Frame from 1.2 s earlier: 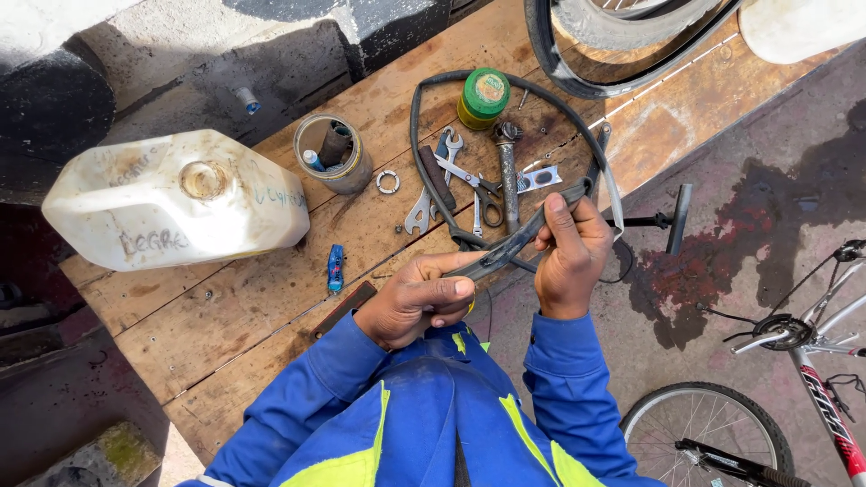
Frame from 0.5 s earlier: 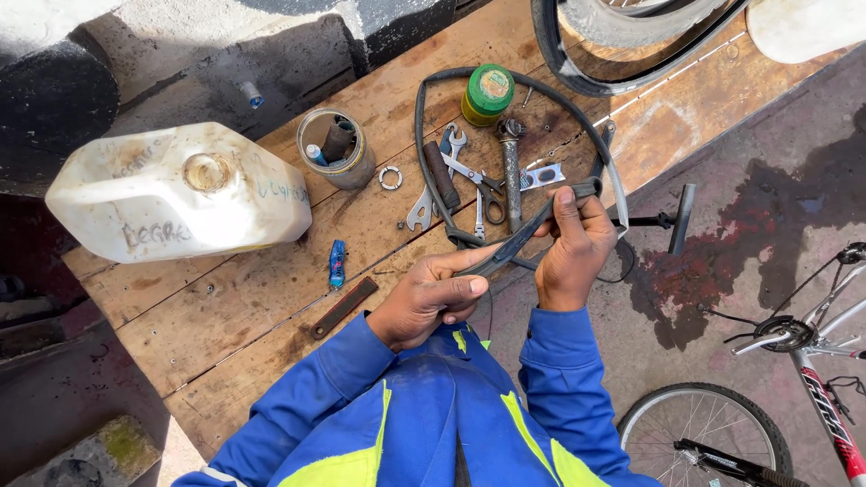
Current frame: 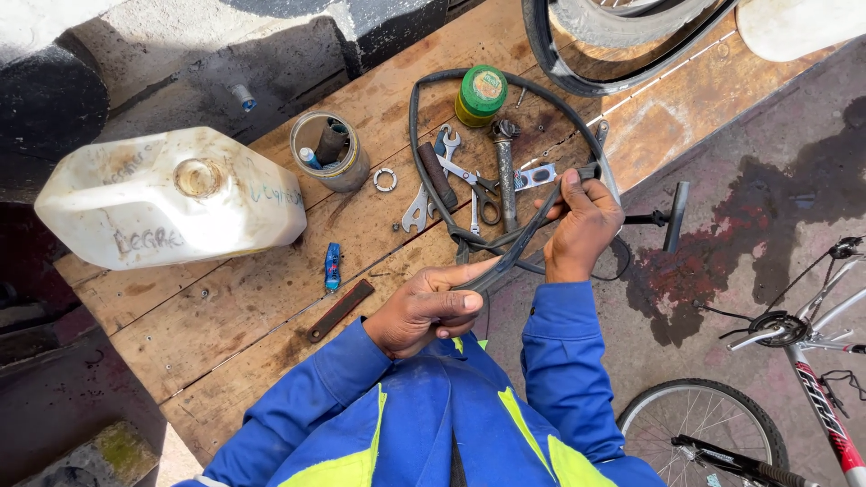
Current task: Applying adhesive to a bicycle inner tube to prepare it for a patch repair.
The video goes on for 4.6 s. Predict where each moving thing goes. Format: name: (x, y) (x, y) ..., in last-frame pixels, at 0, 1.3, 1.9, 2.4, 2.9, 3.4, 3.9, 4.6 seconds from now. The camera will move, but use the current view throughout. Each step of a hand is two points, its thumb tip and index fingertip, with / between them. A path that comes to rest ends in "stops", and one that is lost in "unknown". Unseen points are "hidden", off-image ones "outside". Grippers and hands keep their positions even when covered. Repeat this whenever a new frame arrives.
black bicycle inner tube: (526, 234) (520, 242) (516, 239) (517, 243) (519, 252) (519, 250) (513, 238) (489, 230)
left hand: (480, 302)/(504, 262) (472, 303)/(506, 258) (461, 297)/(493, 251) (474, 286)/(486, 261) (482, 281)/(495, 265) (478, 278)/(492, 265) (475, 270)/(478, 241) (458, 257)/(458, 237)
right hand: (570, 172)/(559, 181) (552, 202)/(530, 217) (546, 206)/(526, 224) (540, 221)/(533, 214) (553, 217)/(555, 231) (561, 217)/(559, 233) (551, 220)/(537, 210) (523, 211)/(505, 228)

